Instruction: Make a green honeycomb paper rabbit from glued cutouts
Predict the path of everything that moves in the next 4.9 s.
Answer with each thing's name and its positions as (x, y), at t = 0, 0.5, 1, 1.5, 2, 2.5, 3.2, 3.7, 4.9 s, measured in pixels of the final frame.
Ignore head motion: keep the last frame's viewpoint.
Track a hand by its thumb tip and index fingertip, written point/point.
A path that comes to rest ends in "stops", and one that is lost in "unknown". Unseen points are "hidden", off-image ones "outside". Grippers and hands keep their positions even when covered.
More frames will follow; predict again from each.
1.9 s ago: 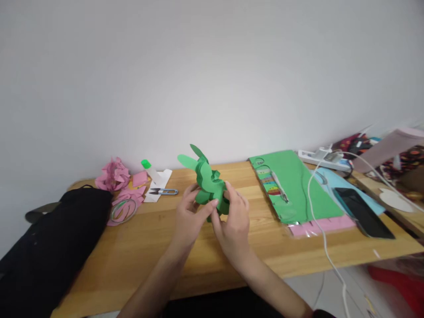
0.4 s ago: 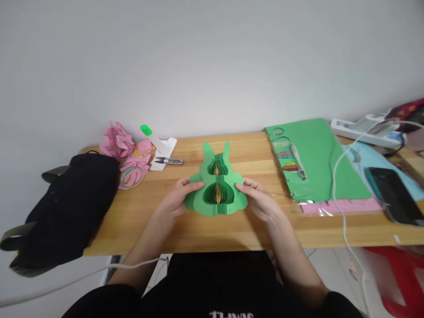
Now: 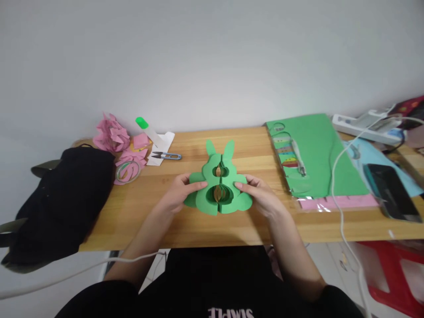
green honeycomb paper rabbit: (218, 184) (219, 183) (217, 175) (214, 173) (215, 174) (214, 172) stops
left hand: (211, 184)/(207, 181) (212, 187)/(209, 179) (213, 186)/(209, 187) (206, 181)/(203, 179) (205, 181)/(201, 183) (203, 178)/(200, 178) (202, 177)/(199, 178) (200, 174)/(199, 175) (204, 176)/(202, 178)
right hand: (233, 183)/(232, 179) (227, 190)/(232, 185) (221, 184)/(228, 173) (228, 182)/(233, 173) (225, 176)/(232, 179) (231, 173)/(232, 174) (228, 173)/(225, 176) (229, 172)/(226, 176) (229, 171)/(225, 172)

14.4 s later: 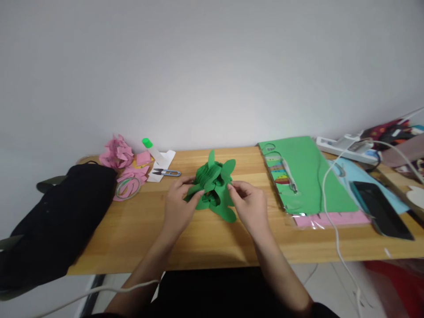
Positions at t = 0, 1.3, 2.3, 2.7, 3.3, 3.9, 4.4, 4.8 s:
right hand: (229, 186)/(225, 188) (228, 186)/(224, 187) (228, 185)/(224, 187) (228, 185)/(224, 186) (226, 182)/(223, 183) (224, 180)/(222, 179) (224, 181)/(224, 176) (226, 181)/(225, 175)

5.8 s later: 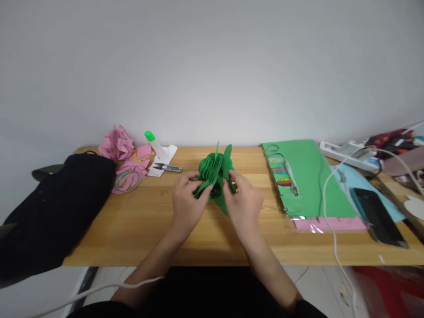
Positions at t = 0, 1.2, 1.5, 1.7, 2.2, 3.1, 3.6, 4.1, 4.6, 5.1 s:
right hand: (228, 179)/(225, 173) (229, 179)/(225, 172) (229, 180)/(227, 173) (229, 180)/(226, 172) (230, 178)/(226, 172) (227, 178)/(226, 172) (227, 178)/(226, 172) (229, 177)/(229, 171) (228, 159)/(231, 176) (232, 161)/(234, 176)

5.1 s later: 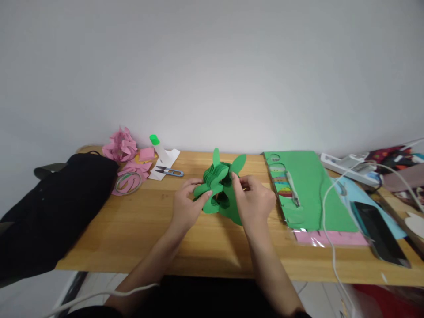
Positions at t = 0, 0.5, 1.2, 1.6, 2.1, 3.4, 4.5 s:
green honeycomb paper rabbit: (220, 186) (220, 187) (220, 187) (220, 186) (219, 187) (222, 197) (233, 194)
left hand: (209, 190)/(207, 192) (209, 190)/(208, 191) (209, 190)/(208, 190) (209, 190)/(208, 190) (209, 190)/(208, 190) (204, 203)/(203, 192) (213, 195)/(217, 195)
right hand: (236, 170)/(236, 184) (235, 172)/(235, 185) (235, 172)/(234, 184) (234, 172)/(234, 184) (234, 173)/(234, 185) (234, 193)/(229, 186) (245, 190)/(239, 182)

